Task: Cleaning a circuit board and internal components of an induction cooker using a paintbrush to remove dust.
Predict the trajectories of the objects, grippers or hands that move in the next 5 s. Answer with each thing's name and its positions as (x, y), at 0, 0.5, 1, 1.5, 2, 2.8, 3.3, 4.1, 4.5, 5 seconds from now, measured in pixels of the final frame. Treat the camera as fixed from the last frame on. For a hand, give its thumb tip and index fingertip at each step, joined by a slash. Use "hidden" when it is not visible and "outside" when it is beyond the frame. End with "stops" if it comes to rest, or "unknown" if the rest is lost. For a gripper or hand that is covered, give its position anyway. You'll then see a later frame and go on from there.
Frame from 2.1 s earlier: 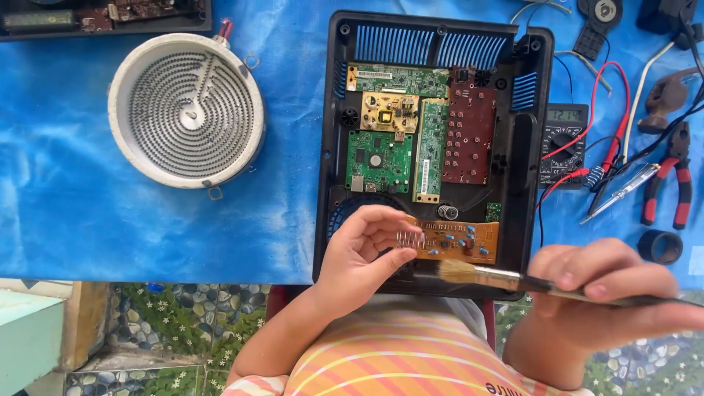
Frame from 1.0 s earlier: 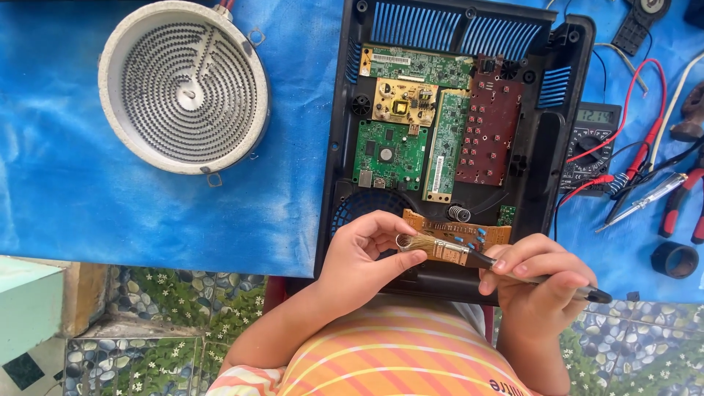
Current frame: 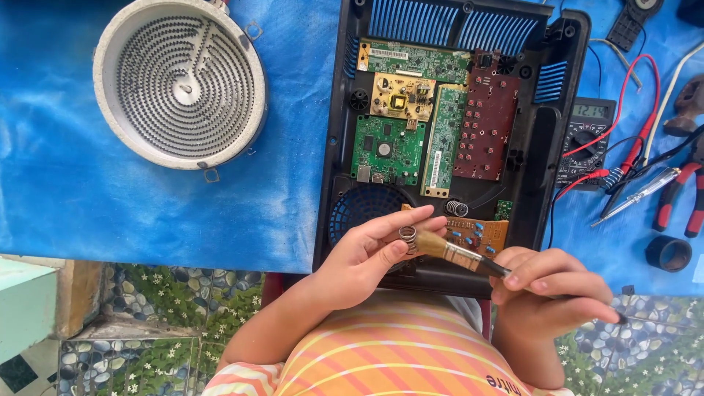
paintbrush with black handle: (513, 275) (507, 272) (506, 271) (498, 292) (518, 283) (506, 273) (511, 279) (517, 296) (520, 293) (500, 294)
small metal coil spring: (408, 239) (411, 238) (413, 242) (412, 244) (411, 250) (406, 253) (410, 255) (411, 253) (409, 248) (403, 241)
left hand: (406, 249)/(430, 210) (411, 249)/(432, 212) (415, 260)/(431, 229) (421, 265)/(426, 238) (412, 266)/(439, 243) (404, 268)/(438, 231) (413, 270)/(442, 231) (412, 267)/(441, 228) (412, 266)/(438, 226) (411, 259)/(431, 218)
right hand: (615, 317)/(546, 289) (593, 308)/(527, 289) (598, 296)/(536, 290) (569, 347)/(507, 319) (630, 308)/(553, 301) (592, 314)/(527, 291) (615, 300)/(541, 297) (596, 343)/(524, 317) (609, 332)/(532, 313) (598, 337)/(522, 324)

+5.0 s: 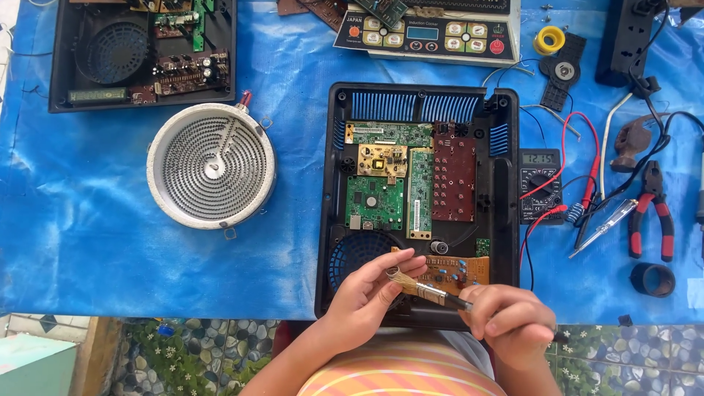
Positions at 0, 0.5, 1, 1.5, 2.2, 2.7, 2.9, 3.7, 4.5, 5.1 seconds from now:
paintbrush with black handle: (471, 307) (475, 303) (477, 299) (481, 298) (487, 290) (494, 289) (492, 296) (486, 290) (483, 296) (488, 297)
small metal coil spring: (393, 274) (390, 273) (392, 274) (396, 273) (403, 274) (407, 278) (406, 275) (406, 278) stops
left hand: (400, 289)/(413, 253) (397, 288)/(409, 253) (399, 290)/(407, 254) (401, 292)/(406, 261) (406, 291)/(411, 266) (410, 294)/(417, 269) (407, 293)/(417, 264) (403, 291)/(415, 266) (411, 301)/(408, 278) (405, 298)/(414, 276)
right hand: (546, 329)/(495, 334) (547, 318)/(495, 324) (548, 309)/(501, 316) (553, 305)/(505, 312) (551, 301)/(508, 304) (564, 288)/(520, 294) (566, 290)/(524, 302) (558, 293)/(514, 298) (550, 296)/(507, 306) (557, 293)/(514, 303)

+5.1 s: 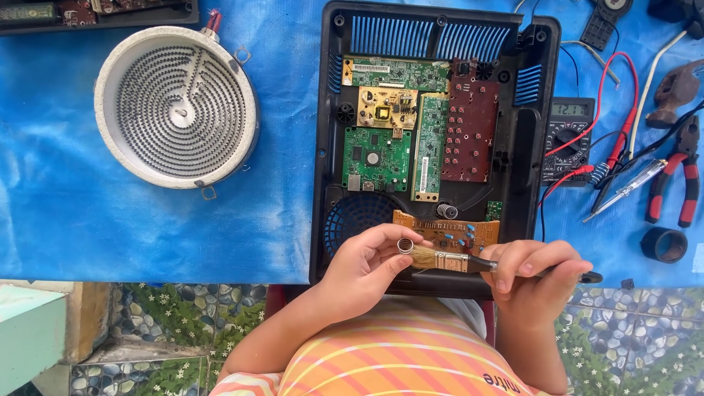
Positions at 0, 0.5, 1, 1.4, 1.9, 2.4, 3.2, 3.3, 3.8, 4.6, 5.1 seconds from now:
paintbrush with black handle: (503, 267) (503, 263) (498, 266) (493, 269) (489, 271) (485, 273) (500, 253) (502, 252) (510, 250) (511, 282) (522, 293)
small metal coil spring: (405, 245) (409, 246) (407, 243) (403, 241) (403, 244) (399, 233) (396, 219) (395, 219) (404, 232) (411, 251) (412, 254)
left hand: (406, 264)/(418, 241) (407, 262)/(425, 230) (405, 259)/(424, 229) (403, 259)/(423, 230) (397, 261)/(427, 222) (400, 249)/(417, 221) (395, 237)/(400, 196) (391, 235)/(397, 199) (407, 255)/(409, 213) (410, 274)/(417, 238) (412, 275)/(419, 240)
right hand: (589, 270)/(533, 275) (588, 275)/(531, 276) (577, 281)/(522, 281) (575, 285)/(516, 284) (564, 284)/(509, 283) (550, 301)/(497, 287) (565, 291)/(507, 284) (575, 285)/(521, 280) (584, 280)/(530, 273) (604, 302)/(540, 304) (618, 324)/(543, 309)

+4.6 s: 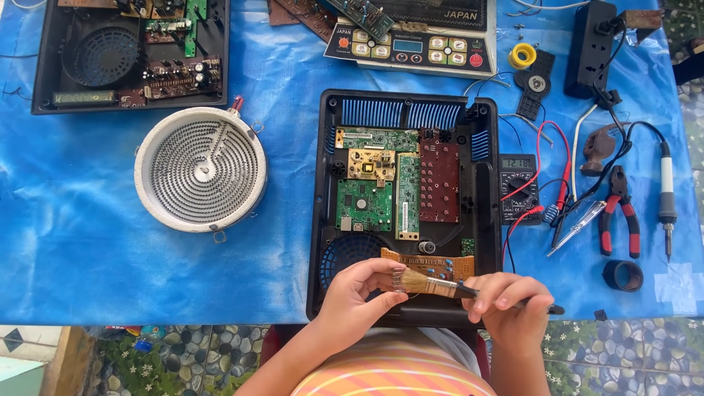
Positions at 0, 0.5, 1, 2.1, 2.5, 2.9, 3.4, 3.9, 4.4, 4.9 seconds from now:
paintbrush with black handle: (479, 295) (487, 301) (469, 288) (473, 281) (470, 276) (473, 274) stops
left hand: (399, 300)/(402, 269) (401, 299)/(403, 268) (399, 293)/(398, 266) (393, 288)/(397, 255) stops
right hand: (548, 300)/(503, 310) (558, 312)/(506, 313) (516, 284)/(486, 284) (530, 277)/(497, 280) (522, 267)/(492, 278) (525, 266)/(494, 277) (525, 270)/(495, 280) (527, 269)/(498, 279) stops

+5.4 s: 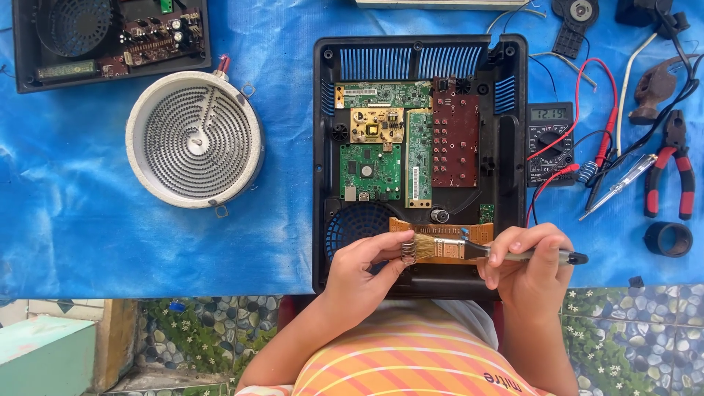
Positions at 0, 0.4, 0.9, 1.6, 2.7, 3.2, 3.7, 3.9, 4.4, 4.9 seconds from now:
paintbrush with black handle: (496, 252) (496, 254) (494, 254) (501, 252) (489, 257) (478, 270) (469, 269) (468, 268) (480, 286) (480, 282)
small metal coil spring: (407, 250) (406, 249) (405, 250) (408, 249) (401, 247) (391, 240) (388, 235) (387, 233) stops
left hand: (405, 264)/(411, 234) (405, 265)/(409, 233) (406, 259)/(408, 230) (406, 265)/(410, 230) (415, 279)/(413, 225) (398, 257)/(400, 234) (400, 251)/(396, 231) (398, 250)/(394, 228) (387, 244)/(400, 212) (388, 243)/(396, 213)
right hand: (560, 242)/(522, 253) (560, 246)/(523, 256) (564, 245)/(521, 256) (582, 238)/(538, 248) (562, 254)/(519, 259) (531, 287)/(492, 283) (511, 293)/(476, 293) (502, 295)/(472, 293) (555, 295)/(510, 304) (543, 300)/(498, 301)

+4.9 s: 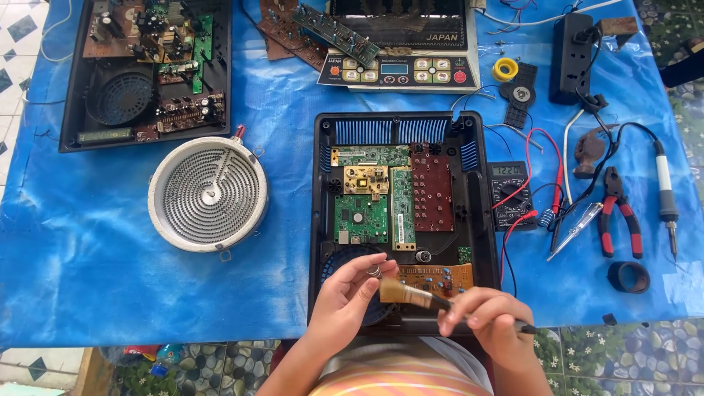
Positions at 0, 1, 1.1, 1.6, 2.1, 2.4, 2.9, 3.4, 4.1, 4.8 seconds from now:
paintbrush with black handle: (455, 308) (479, 300) (477, 301) (462, 303) (461, 305) (453, 305) (454, 304) (454, 293) (456, 305) (460, 308)
small metal coil spring: (374, 272) (386, 277) (386, 277) (381, 280) (374, 281) (374, 289) (366, 285) (370, 282) (372, 287) (375, 301)
left hand: (378, 283)/(384, 258) (384, 289)/(395, 253) (382, 288)/(395, 253) (378, 292)/(393, 267) (376, 289)/(380, 268) (376, 293)/(379, 271) (370, 281)/(373, 244) (373, 282)/(380, 297) (377, 285)/(378, 301) (381, 293)/(381, 319)
right hand: (507, 317)/(473, 325) (526, 304)/(495, 308) (529, 304)/(498, 309) (515, 305)/(484, 314) (519, 310)/(486, 322) (507, 310)/(474, 322) (513, 312)/(476, 318) (506, 301)/(471, 301) (512, 310)/(478, 316) (516, 314)/(485, 316)

